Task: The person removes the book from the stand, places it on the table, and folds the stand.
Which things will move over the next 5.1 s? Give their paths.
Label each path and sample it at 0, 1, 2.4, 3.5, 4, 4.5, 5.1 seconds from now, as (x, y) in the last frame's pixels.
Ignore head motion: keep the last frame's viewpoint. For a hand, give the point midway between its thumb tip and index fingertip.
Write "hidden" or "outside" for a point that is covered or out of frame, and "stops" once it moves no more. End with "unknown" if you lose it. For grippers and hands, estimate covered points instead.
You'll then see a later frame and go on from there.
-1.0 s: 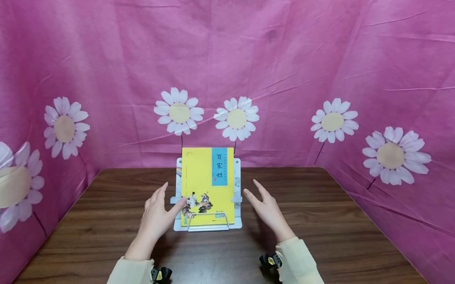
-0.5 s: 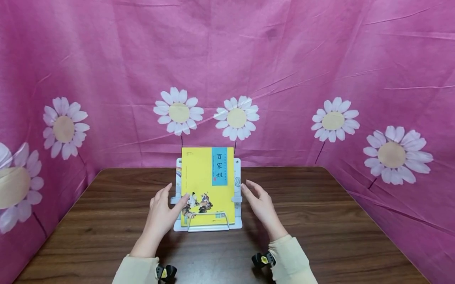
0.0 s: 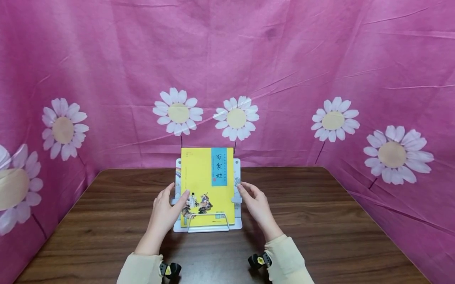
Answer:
yellow book: (208, 187) (207, 187) (208, 187) (208, 182) (207, 177) (206, 176) (202, 177)
right hand: (244, 186) (236, 187) (237, 193) (236, 191) (235, 187) stops

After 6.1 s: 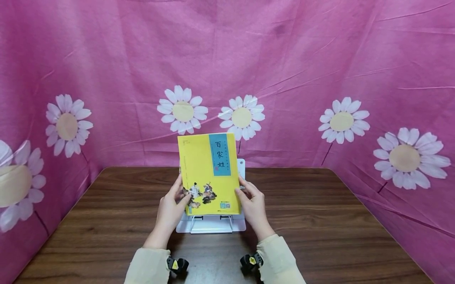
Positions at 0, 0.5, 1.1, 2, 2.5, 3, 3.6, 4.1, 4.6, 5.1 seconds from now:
yellow book: (210, 174) (215, 175) (222, 176) (232, 182) (240, 187) (248, 191) (258, 196) (266, 199) (275, 202) (282, 205)
left hand: (188, 185) (192, 185) (198, 186) (208, 189) (217, 192) (225, 195) (233, 200) (243, 208) (253, 210) (263, 211)
right hand: (241, 183) (246, 183) (253, 182) (265, 183) (274, 187) (283, 189) (290, 191) (299, 198) (306, 200) (315, 207)

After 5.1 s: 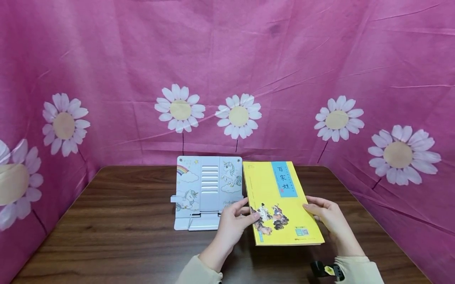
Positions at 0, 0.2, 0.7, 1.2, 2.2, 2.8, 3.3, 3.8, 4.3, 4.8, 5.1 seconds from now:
yellow book: (279, 202) (279, 204) (279, 208) (279, 208) (279, 212) (279, 214) (279, 216) stops
left hand: (260, 208) (260, 209) (261, 215) (262, 216) (264, 224) (262, 225) (264, 227) stops
right hand: (310, 203) (310, 205) (309, 213) (310, 214) (311, 216) (309, 217) (308, 219) (307, 220) stops

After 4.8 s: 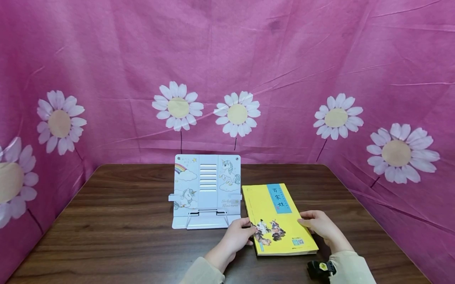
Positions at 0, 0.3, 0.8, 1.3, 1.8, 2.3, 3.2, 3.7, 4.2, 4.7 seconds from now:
left hand: (263, 228) (262, 229) (259, 227) (258, 224) (256, 218) (230, 197) (174, 177) (169, 179) (173, 181) (174, 181)
right hand: (304, 221) (305, 221) (305, 222) (311, 218) (308, 207) (301, 201) (288, 196) (269, 187) (249, 194) (248, 195)

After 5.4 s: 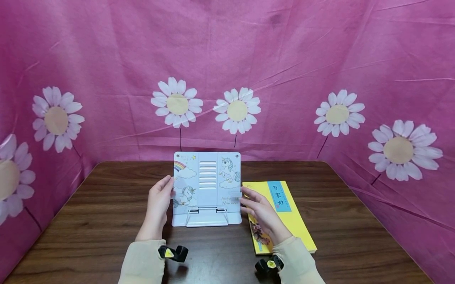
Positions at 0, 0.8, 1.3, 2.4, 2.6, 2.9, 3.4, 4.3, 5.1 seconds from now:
white folding book stand with unicorn print: (207, 189) (204, 193) (204, 194) (203, 195) (203, 194) (202, 194) (208, 196) (208, 198) (206, 202)
left hand: (173, 179) (172, 181) (172, 183) (171, 180) (171, 180) (171, 183) (181, 196) (174, 177) (175, 187)
right hand: (245, 194) (242, 195) (241, 195) (241, 200) (240, 199) (239, 196) (241, 192) (236, 208) (228, 212)

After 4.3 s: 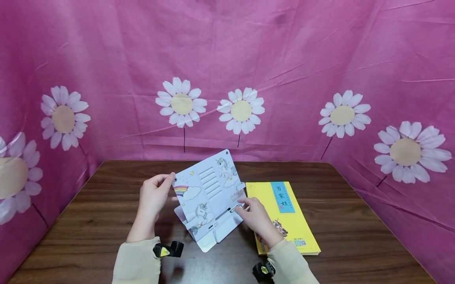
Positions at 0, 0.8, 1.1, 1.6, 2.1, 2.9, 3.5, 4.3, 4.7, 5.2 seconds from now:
white folding book stand with unicorn print: (211, 198) (209, 201) (208, 204) (209, 202) (208, 202) (210, 200) (210, 199) (214, 196) (220, 198) (226, 201)
left hand: (177, 176) (179, 186) (182, 195) (188, 196) (189, 192) (190, 190) (193, 190) (209, 186) (221, 186) (206, 187)
right hand: (239, 208) (231, 212) (231, 211) (229, 209) (230, 217) (233, 216) (225, 211) (216, 206) (226, 198) (240, 191)

